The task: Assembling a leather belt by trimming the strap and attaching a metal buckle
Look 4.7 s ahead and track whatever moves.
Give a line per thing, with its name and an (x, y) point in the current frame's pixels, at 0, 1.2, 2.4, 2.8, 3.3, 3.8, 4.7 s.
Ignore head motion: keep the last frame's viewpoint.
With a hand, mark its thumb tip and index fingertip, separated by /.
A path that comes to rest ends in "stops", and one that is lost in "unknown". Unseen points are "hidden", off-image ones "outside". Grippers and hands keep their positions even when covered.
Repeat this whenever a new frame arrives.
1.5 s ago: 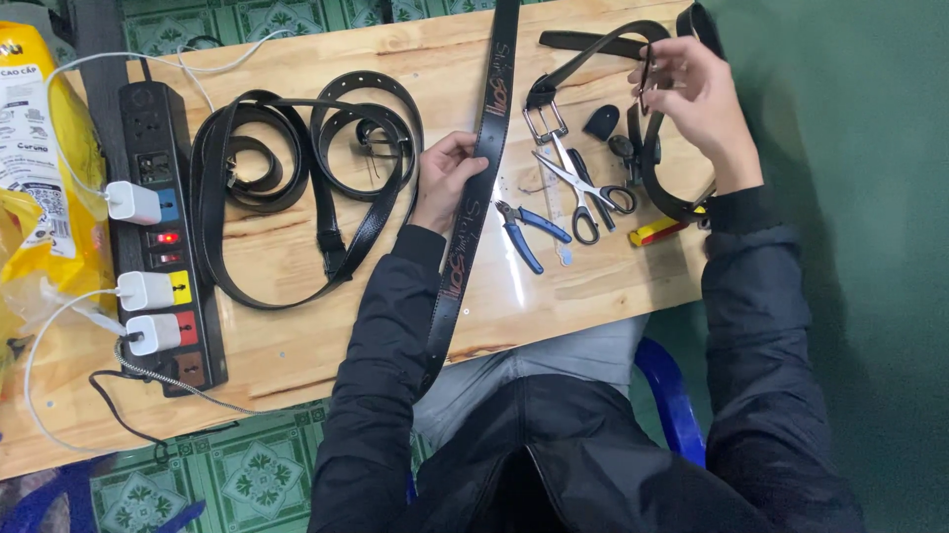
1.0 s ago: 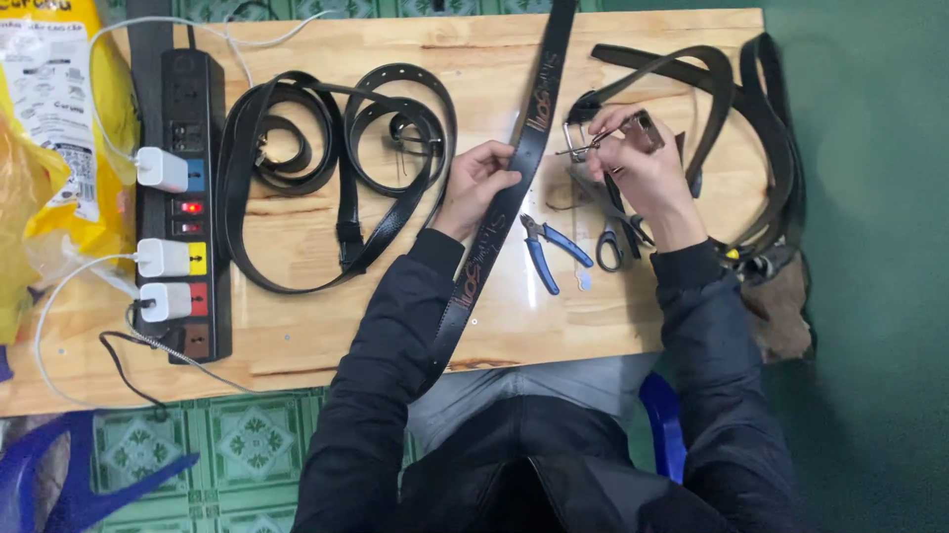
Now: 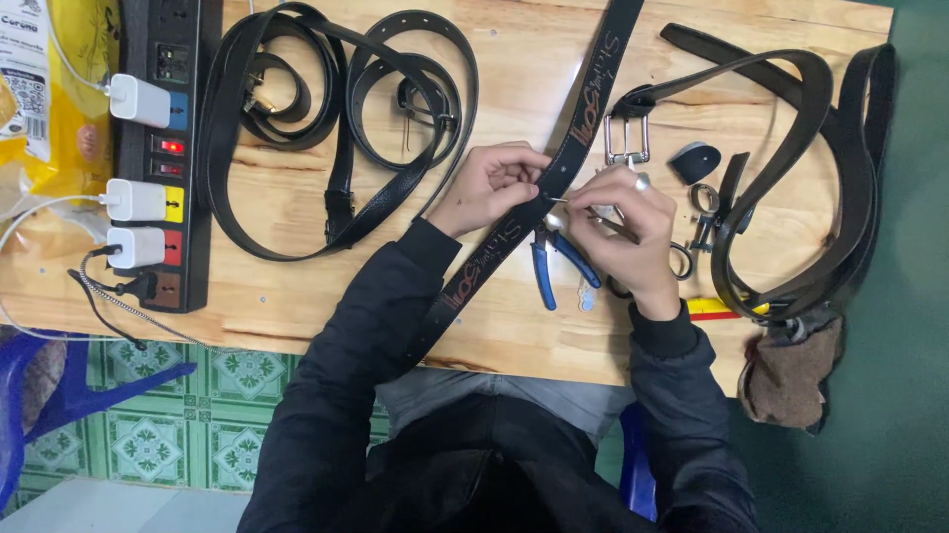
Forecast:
metal belt buckle: (601, 216) (569, 237) (592, 215) (591, 205) (591, 216) (590, 218) (598, 226)
left hand: (539, 189)/(557, 165) (539, 185)/(557, 164) (547, 196)/(564, 172) (546, 209)/(560, 173) stops
right hand: (567, 200)/(570, 208) (561, 199)/(545, 222) (572, 187)/(565, 193) (572, 186)/(566, 177) (563, 215)/(561, 172) (554, 235)/(561, 186) (559, 208)/(559, 193)

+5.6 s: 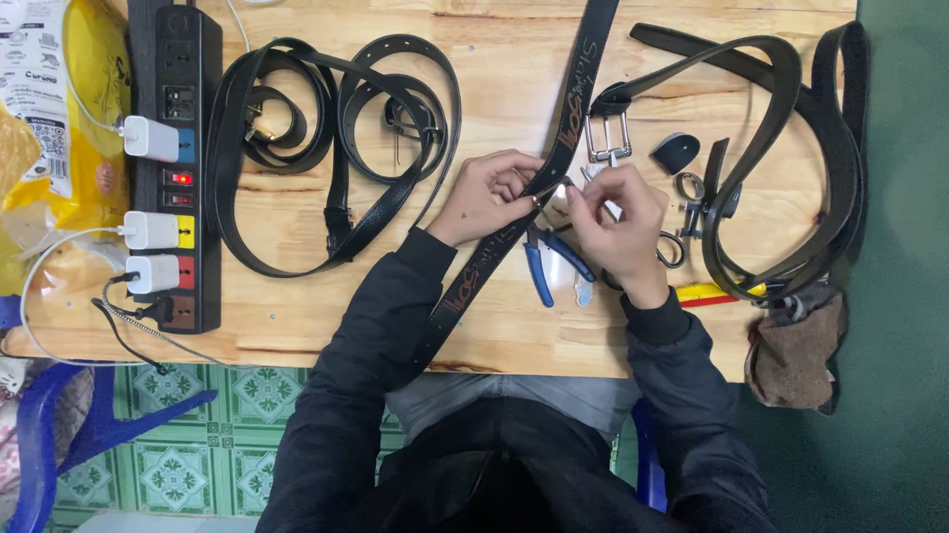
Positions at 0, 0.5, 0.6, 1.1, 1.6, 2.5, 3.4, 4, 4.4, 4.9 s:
metal belt buckle: (564, 212) (552, 201) (557, 198) (569, 189) (563, 188) (556, 200) (562, 207) (557, 202) (557, 202) (564, 208)
right hand: (573, 184)/(585, 194) (555, 224)/(560, 186) (554, 209)/(562, 189) (575, 179)/(598, 168) (554, 207)/(567, 163) (549, 235)/(555, 181) (544, 253)/(548, 186) (580, 192)/(573, 162) (552, 218)/(550, 185) (539, 222)/(544, 215)

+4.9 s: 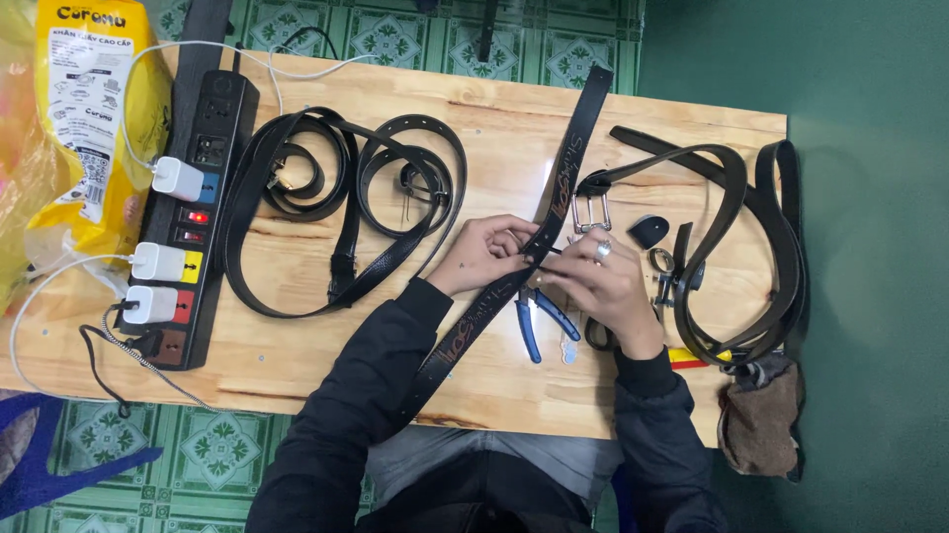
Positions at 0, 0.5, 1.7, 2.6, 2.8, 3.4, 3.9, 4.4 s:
black leather strap with red lettering: (537, 247) (542, 247) (536, 242) (531, 238) (532, 238) (523, 225) (494, 237) (504, 244)
metal belt buckle: (560, 264) (570, 259) (610, 263) (597, 234) (598, 228) (572, 216) stops
blue-handled cutting pliers: (540, 314) (540, 314) (540, 314) (540, 314) (540, 314) (538, 310) (539, 298) (568, 236)
left hand: (530, 262)/(537, 228) (530, 265)/(540, 234) (528, 254)/(538, 222) (524, 240)/(530, 219) (525, 242)/(532, 218) (518, 235)/(527, 215) (494, 203)/(509, 199) (511, 214)/(520, 225)
right hand: (540, 272)/(544, 267) (576, 249)/(570, 224) (651, 257)/(639, 261) (600, 232)/(605, 229) (603, 226)/(610, 220) (522, 296)/(554, 291) (537, 318)/(550, 287) (563, 250)/(575, 234)

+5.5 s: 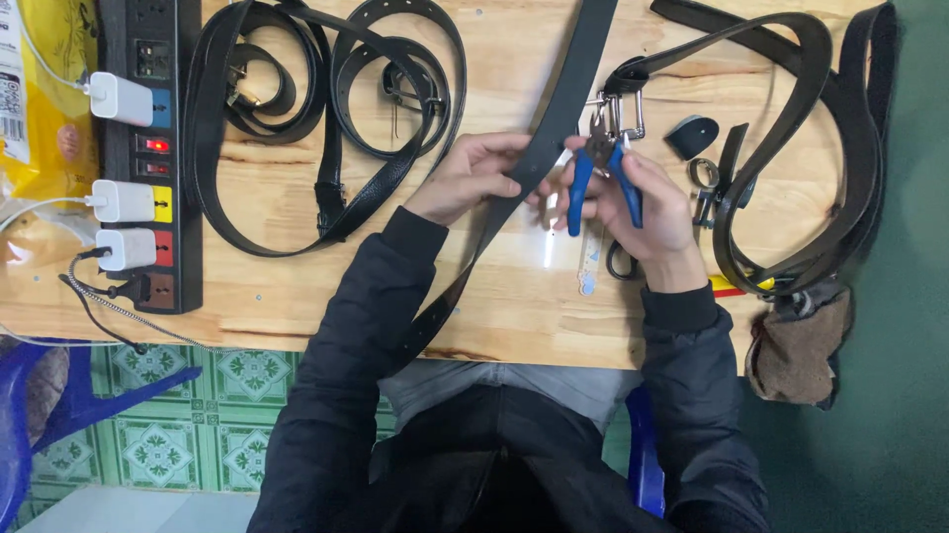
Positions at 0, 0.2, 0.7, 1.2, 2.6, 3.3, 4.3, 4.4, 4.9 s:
black leather strap with red lettering: (528, 172) (531, 165) (522, 160) (526, 161) (525, 158) stops
blue-handled cutting pliers: (601, 173) (579, 196) (548, 211) (550, 214) (548, 209) stops
left hand: (524, 193)/(548, 147) (523, 182)/(536, 139) (522, 175)/(526, 128) (518, 179)/(525, 134) (521, 170)/(523, 128) (526, 169)/(529, 127) stops
right hand: (629, 162)/(569, 143) (596, 183)/(537, 182) (561, 194)/(512, 201) (560, 194)/(510, 200) (555, 186)/(512, 195) stops

